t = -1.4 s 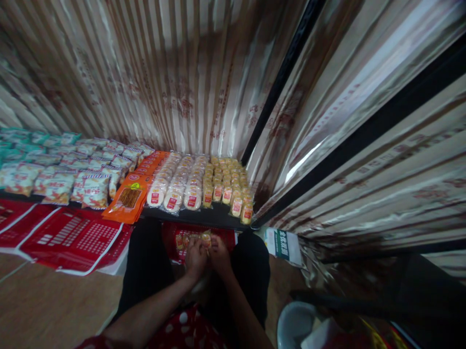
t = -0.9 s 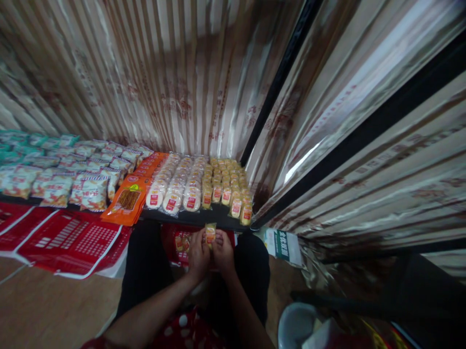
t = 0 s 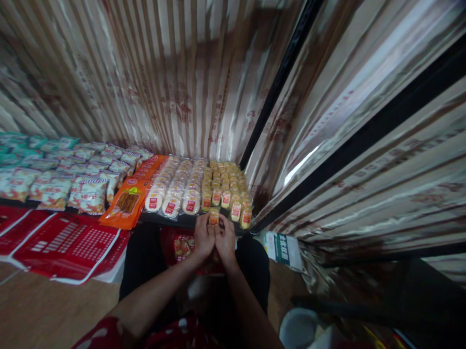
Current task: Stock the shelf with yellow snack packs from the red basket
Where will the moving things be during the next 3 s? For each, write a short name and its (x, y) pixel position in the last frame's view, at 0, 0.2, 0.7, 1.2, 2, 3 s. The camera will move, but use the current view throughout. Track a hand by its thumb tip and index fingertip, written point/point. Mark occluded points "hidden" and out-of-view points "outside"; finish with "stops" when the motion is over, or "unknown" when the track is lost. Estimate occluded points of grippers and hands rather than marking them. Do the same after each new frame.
yellow snack pack with red label: (213, 217) (215, 214) (217, 208) (218, 204) stops
left hand: (209, 227)/(211, 213) (210, 224)/(212, 211) (214, 217)/(216, 207) (217, 214)/(218, 205) (217, 216)/(220, 209) (217, 219)/(221, 211)
right hand: (218, 225)/(218, 215) (217, 222)/(219, 212) (218, 218)/(221, 206) (219, 215)/(222, 203) (220, 215)/(216, 209) (219, 216)/(216, 210)

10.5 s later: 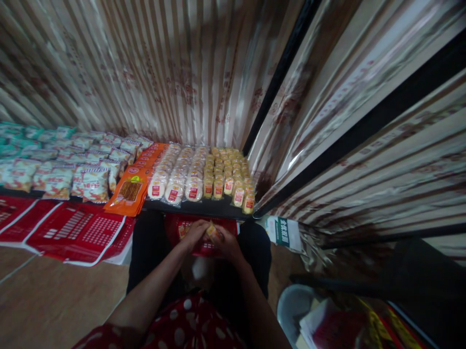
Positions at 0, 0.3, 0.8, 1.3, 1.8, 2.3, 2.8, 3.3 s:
yellow snack pack with red label: (213, 232) (218, 225) (224, 209) (224, 204) (226, 198) (228, 193) stops
left hand: (210, 224)/(211, 227) (214, 220)/(213, 220) (218, 217)/(222, 212) (217, 215)/(222, 207) (221, 210)/(224, 199) (224, 206)/(226, 195) (225, 205)/(227, 196) (225, 205)/(229, 197)
right hand: (214, 234)/(211, 228) (219, 228)/(218, 222) (226, 212)/(228, 205) (227, 209)/(228, 201) (226, 211)/(231, 198) (223, 210)/(229, 197) (223, 210)/(226, 198) (223, 209)/(223, 198)

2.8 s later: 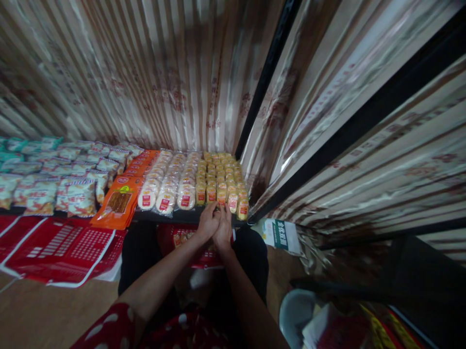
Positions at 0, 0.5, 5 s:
left hand: (217, 213)/(220, 203) (218, 212)/(222, 203) (190, 244)/(193, 241)

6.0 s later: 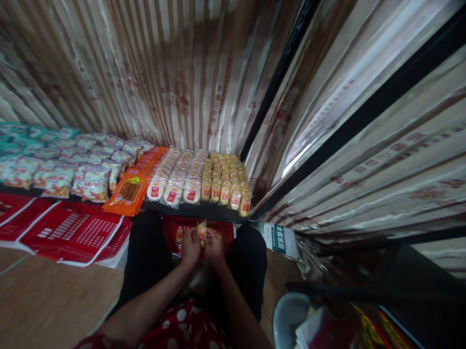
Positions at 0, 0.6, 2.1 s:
yellow snack pack with red label: (202, 232) (210, 219) (216, 198)
left hand: (194, 235)/(198, 231) (203, 226)/(206, 217) (210, 209)/(214, 199)

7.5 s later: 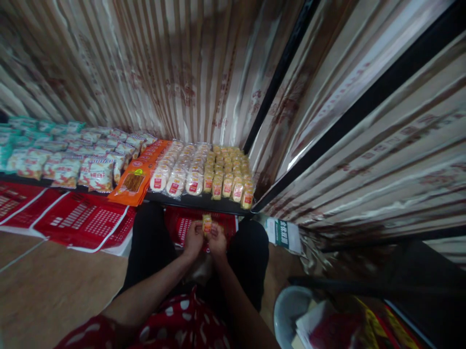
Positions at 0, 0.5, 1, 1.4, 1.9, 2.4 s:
yellow snack pack with red label: (207, 224) (217, 212) (210, 198) (207, 192) (206, 189) (207, 188)
left hand: (200, 229)/(203, 225) (208, 220)/(213, 212) (202, 206)/(207, 197) (201, 200)/(204, 192) (201, 200)/(203, 190) (200, 201)/(206, 195)
right hand: (208, 232)/(210, 225) (218, 220)/(219, 214) (212, 208)/(214, 198) (209, 203)/(211, 192) (208, 204)/(208, 191) (209, 206)/(205, 196)

